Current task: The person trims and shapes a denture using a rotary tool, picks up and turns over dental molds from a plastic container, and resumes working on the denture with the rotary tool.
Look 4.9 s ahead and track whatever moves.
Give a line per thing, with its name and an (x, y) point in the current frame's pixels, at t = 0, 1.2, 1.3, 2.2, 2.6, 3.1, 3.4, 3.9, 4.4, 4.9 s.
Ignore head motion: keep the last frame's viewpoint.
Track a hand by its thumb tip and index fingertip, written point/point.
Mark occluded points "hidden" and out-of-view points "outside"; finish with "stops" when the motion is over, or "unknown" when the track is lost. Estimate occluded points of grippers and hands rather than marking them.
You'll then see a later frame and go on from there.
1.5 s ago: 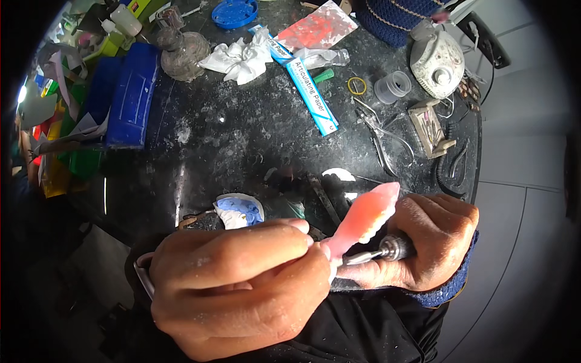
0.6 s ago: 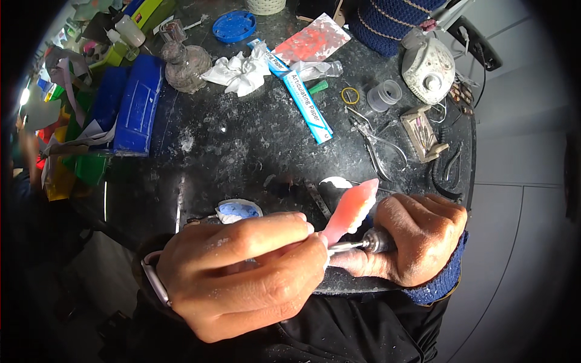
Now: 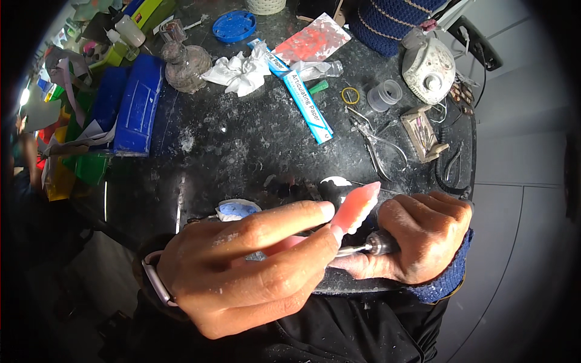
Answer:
pink partial denture: (343, 223) (356, 244) (321, 241) (289, 254) (294, 259) (325, 250) (387, 259) (387, 344) (375, 358) (369, 361)
rotary tool handpiece: (381, 242) (453, 240) (444, 242) (376, 245) (381, 246) (424, 234) (453, 234) (426, 273) (382, 283) (379, 282)
left hand: (292, 244)/(319, 256) (319, 291)/(322, 292) (291, 299)/(314, 307) (299, 276)/(306, 291) (296, 284)/(314, 295) (306, 285)/(330, 282) (324, 293)/(339, 297) (349, 332)/(346, 338) (345, 343)/(339, 341) (328, 323)/(348, 338)
right hand: (334, 263)/(392, 222) (381, 265)/(383, 198) (359, 311)/(401, 214) (325, 285)/(370, 234) (329, 286)/(375, 238) (350, 276)/(381, 199) (385, 254)/(385, 223) (382, 331)/(381, 262) (385, 343)/(364, 271) (378, 341)/(355, 265)

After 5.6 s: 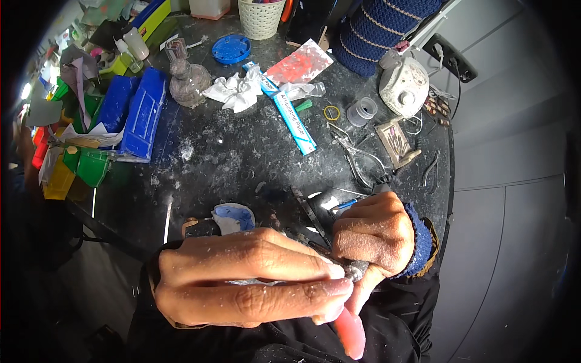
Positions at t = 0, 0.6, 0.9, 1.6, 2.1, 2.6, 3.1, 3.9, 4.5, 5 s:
pink partial denture: (346, 323) (338, 301) (333, 244) (338, 245) (328, 235) (324, 234) (318, 234) (321, 225) (341, 241) (355, 250)
rotary tool handpiece: (356, 270) (410, 250) (413, 242) (425, 264) (423, 247) (368, 228) (361, 230) (405, 220) (375, 237) (376, 251)
left hand: (325, 295)/(328, 289) (321, 286)/(316, 286) (308, 277)/(330, 282) (326, 330)/(347, 185) (326, 301)/(346, 179) (325, 324)/(323, 181) (321, 311)/(319, 195) (301, 268)/(322, 186) (336, 286)/(322, 206) (328, 275)/(339, 230)
right hand: (345, 312)/(346, 251) (381, 318)/(362, 243) (343, 246)/(346, 224) (349, 242)/(369, 224) (346, 260)/(372, 227) (322, 237)/(387, 219) (320, 235)/(383, 214) (345, 253)/(408, 213) (339, 285)/(374, 232) (331, 284)/(375, 239)

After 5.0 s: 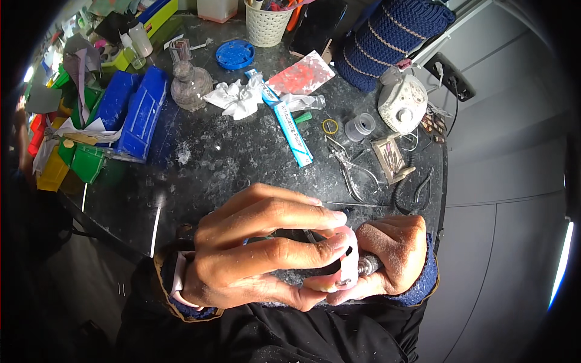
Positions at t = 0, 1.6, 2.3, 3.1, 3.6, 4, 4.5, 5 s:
pink partial denture: (349, 263) (333, 259) (342, 254) (333, 245) (330, 253) (336, 242) (331, 250) (322, 242)
rotary tool handpiece: (368, 264) (360, 260) (368, 257) (387, 247) (390, 292) (423, 269) (390, 287) (410, 276)
left hand: (321, 286)/(335, 245) (317, 303)/(310, 248) (320, 305)/(311, 243) (323, 289)/(309, 225) (308, 274)/(331, 224) (316, 273)/(328, 204) (320, 270)/(321, 219) (319, 251)/(287, 233)
right hand: (323, 295)/(366, 253) (320, 294)/(362, 246) (324, 296)/(369, 245) (343, 288)/(383, 245) (365, 271)/(341, 246) (357, 249)/(374, 234) (350, 266)/(351, 247) (339, 282)/(363, 246)

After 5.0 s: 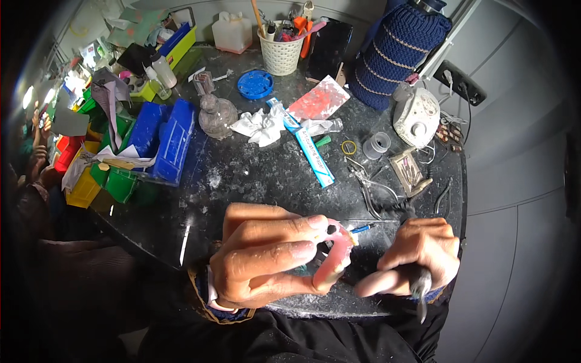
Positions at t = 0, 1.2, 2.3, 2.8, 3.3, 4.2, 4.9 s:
pink partial denture: (337, 249) (352, 254) (351, 269) (354, 251) (356, 282) (356, 293) (358, 297)
rotary tool handpiece: (418, 280) (413, 281) (412, 275) (428, 276) (380, 250) (378, 261) (381, 263)
left hand: (337, 260)/(303, 238) (325, 254)/(322, 242) (324, 286)/(343, 274) (336, 278)/(325, 236) (340, 294)/(332, 265) (336, 286)/(344, 270) (343, 290)/(350, 277)
right hand: (354, 286)/(374, 253) (352, 258)/(363, 245) (359, 254)/(357, 232) (366, 259)/(372, 234) (342, 279)/(371, 233) (345, 283)/(376, 245) (347, 279)/(376, 248)

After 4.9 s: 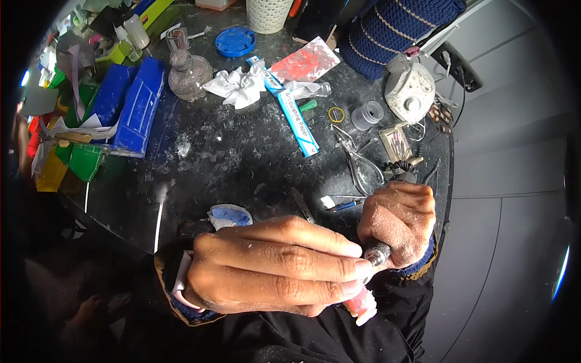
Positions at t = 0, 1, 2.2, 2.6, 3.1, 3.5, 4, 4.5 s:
pink partial denture: (359, 301) (357, 305) (358, 233) (322, 219) (315, 215) (318, 212) (325, 226) (345, 275)
rotary tool handpiece: (378, 254) (378, 256) (421, 273) (368, 248) (350, 255) (348, 252) (396, 252) (379, 261)
left hand: (340, 292)/(350, 279) (338, 297)/(353, 281) (317, 272)/(315, 269) (298, 274)/(307, 275) (293, 271)/(301, 273) (291, 273)/(296, 271) (321, 267)/(263, 273) (324, 258)/(340, 201)
right hand: (340, 272)/(371, 235) (343, 272)/(366, 229) (349, 278)/(360, 244) (314, 281)/(355, 240) (306, 279)/(341, 239) (303, 276)/(339, 240) (329, 261)/(353, 200) (354, 253)/(331, 242)

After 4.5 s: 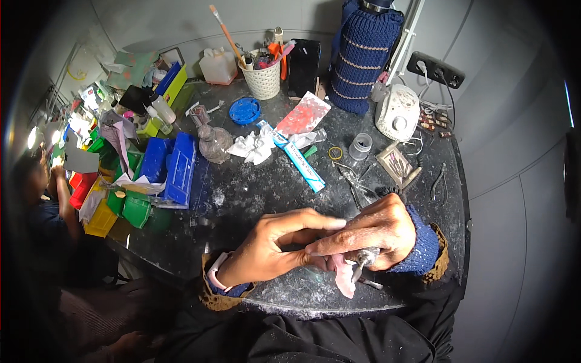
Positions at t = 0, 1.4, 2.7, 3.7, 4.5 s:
pink partial denture: (341, 270) (319, 212) (314, 213) (316, 215) (324, 213)
rotary tool handpiece: (367, 255) (367, 206) (349, 213) (353, 213) (359, 216)
left hand: (323, 258)/(329, 215) (315, 242)/(304, 213) (304, 221)/(295, 216) (304, 222)/(295, 216) (306, 225)/(300, 216)
right hand: (349, 254)/(319, 241) (323, 239)/(355, 200) (318, 228)/(356, 209) (319, 229)/(357, 210) (323, 235)/(354, 208)

